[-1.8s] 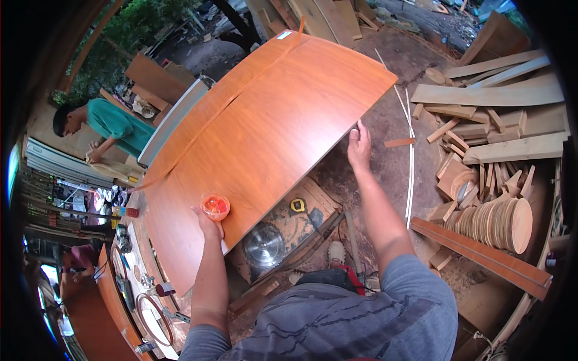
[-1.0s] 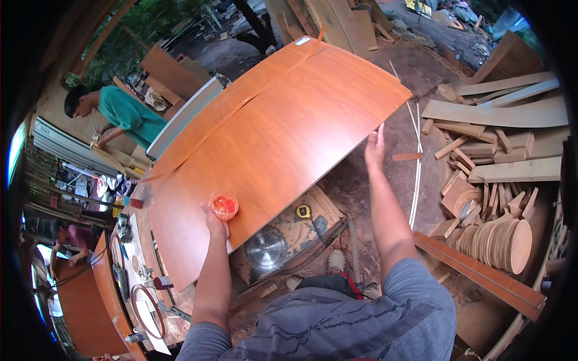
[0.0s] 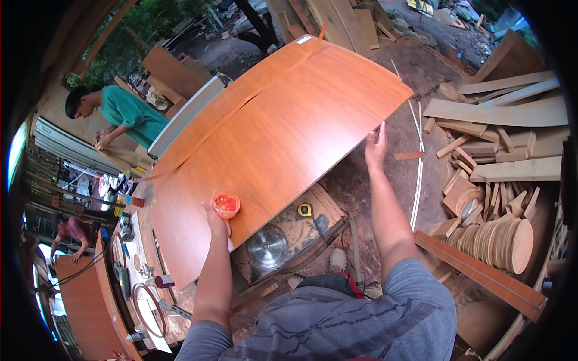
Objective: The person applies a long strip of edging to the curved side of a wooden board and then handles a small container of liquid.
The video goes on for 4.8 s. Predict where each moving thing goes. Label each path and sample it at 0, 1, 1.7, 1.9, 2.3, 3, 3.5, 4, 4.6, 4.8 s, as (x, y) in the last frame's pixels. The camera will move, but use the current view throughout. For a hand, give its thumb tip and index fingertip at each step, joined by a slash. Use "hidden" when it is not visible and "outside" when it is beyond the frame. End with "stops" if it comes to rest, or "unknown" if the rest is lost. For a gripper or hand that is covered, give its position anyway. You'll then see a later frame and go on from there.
small clear plastic cup of orange glue: (226, 205) hidden (223, 206) (223, 205) (223, 205) (224, 204) (226, 204) (226, 206) (204, 226) (201, 233)
right hand: (368, 131)/(383, 121) (374, 124)/(388, 116) (371, 124)/(389, 115) (362, 134)/(381, 122) (358, 144)/(374, 129) (368, 131)/(379, 123) (363, 132)/(380, 125) (363, 148)/(375, 132) (247, 169)/(253, 148) (247, 177)/(246, 157)

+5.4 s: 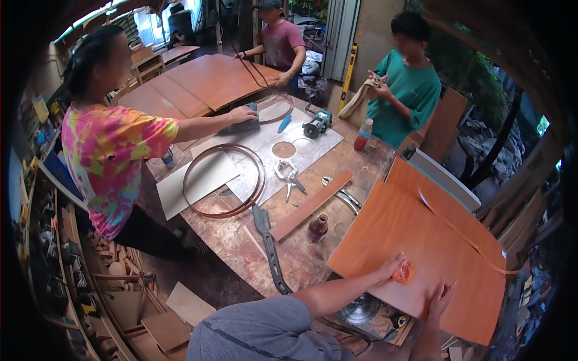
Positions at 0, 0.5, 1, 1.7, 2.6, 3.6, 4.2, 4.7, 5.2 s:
small clear plastic cup of orange glue: (403, 270) (405, 270) (405, 270) (404, 270) (402, 269) (401, 264) (396, 264) (368, 257) (359, 277)
left hand: (401, 250)/(410, 260) (401, 250)/(410, 258) (401, 250)/(410, 259) (401, 249)/(412, 259) (402, 250)/(411, 257) (396, 244)/(405, 255) (388, 243)/(400, 252) (356, 229)/(381, 241) (340, 258)/(367, 257)
right hand: (443, 286)/(455, 280) (444, 286)/(456, 280) (445, 287)/(457, 282) (446, 286)/(458, 281) (446, 285)/(457, 280) (438, 283)/(452, 276) (423, 290)/(439, 278) (373, 290)/(386, 263) (352, 300)/(358, 272)

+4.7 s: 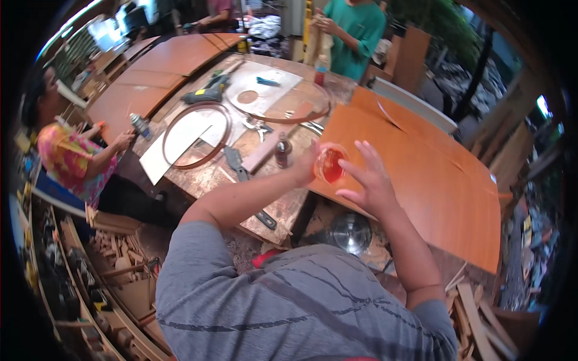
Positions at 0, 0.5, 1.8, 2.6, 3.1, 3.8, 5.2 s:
small clear plastic cup of orange glue: (331, 164) (329, 189) (315, 194) (285, 194) (320, 231) (346, 249) (324, 237)
left hand: (310, 135)/(341, 149) (304, 170)/(333, 168) (292, 177)/(317, 173) (266, 176)/(289, 171) (290, 212)/(314, 208) (295, 283)/(295, 280) (304, 214)/(329, 213)
right hand: (341, 193)/(344, 160) (325, 212)/(324, 179) (312, 215)/(311, 187) (277, 214)/(277, 188) (316, 248)/(317, 221) (340, 262)/(342, 233) (321, 256)/(318, 229)

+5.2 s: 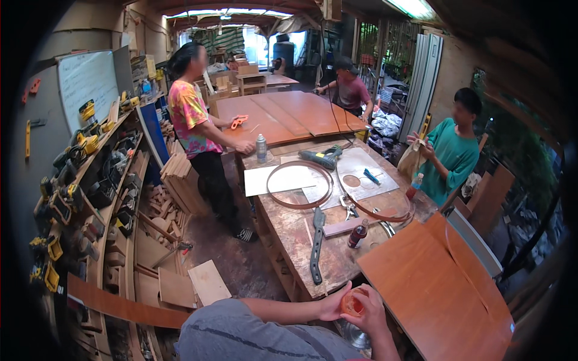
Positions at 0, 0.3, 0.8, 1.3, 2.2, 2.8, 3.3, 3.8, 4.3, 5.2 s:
small clear plastic cup of orange glue: (353, 303) (362, 290) (373, 279) (391, 287) (398, 259) (402, 270) (404, 263) (399, 267) (393, 269) (402, 283)
left hand: (349, 281)/(367, 290) (358, 267)/(375, 280) (373, 258)/(385, 274) (385, 264)/(401, 274) (389, 236)/(410, 251) (397, 247)/(417, 259) (396, 238)/(418, 254) (391, 241)/(413, 256) (387, 246)/(404, 259) (409, 265)/(416, 278)
right hand: (343, 314)/(355, 293) (349, 299)/(361, 283) (356, 285)/(375, 269) (380, 298)/(404, 270) (400, 276)/(420, 244) (386, 288)/(405, 262) (391, 284)/(412, 260) (387, 287)/(409, 262) (394, 285)/(421, 247) (428, 331)/(450, 319)

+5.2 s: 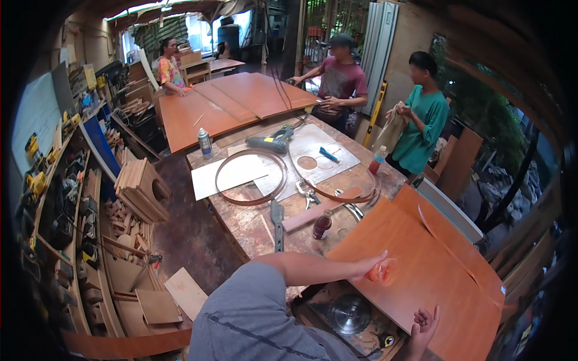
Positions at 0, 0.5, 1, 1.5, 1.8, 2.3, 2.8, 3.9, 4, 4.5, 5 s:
left hand: (385, 252)/(395, 264) (374, 255)/(384, 267) stops
right hand: (416, 322)/(438, 304) (395, 312)/(418, 292) (391, 304)/(415, 284) (392, 302)/(415, 281) (392, 303)/(416, 282) stops

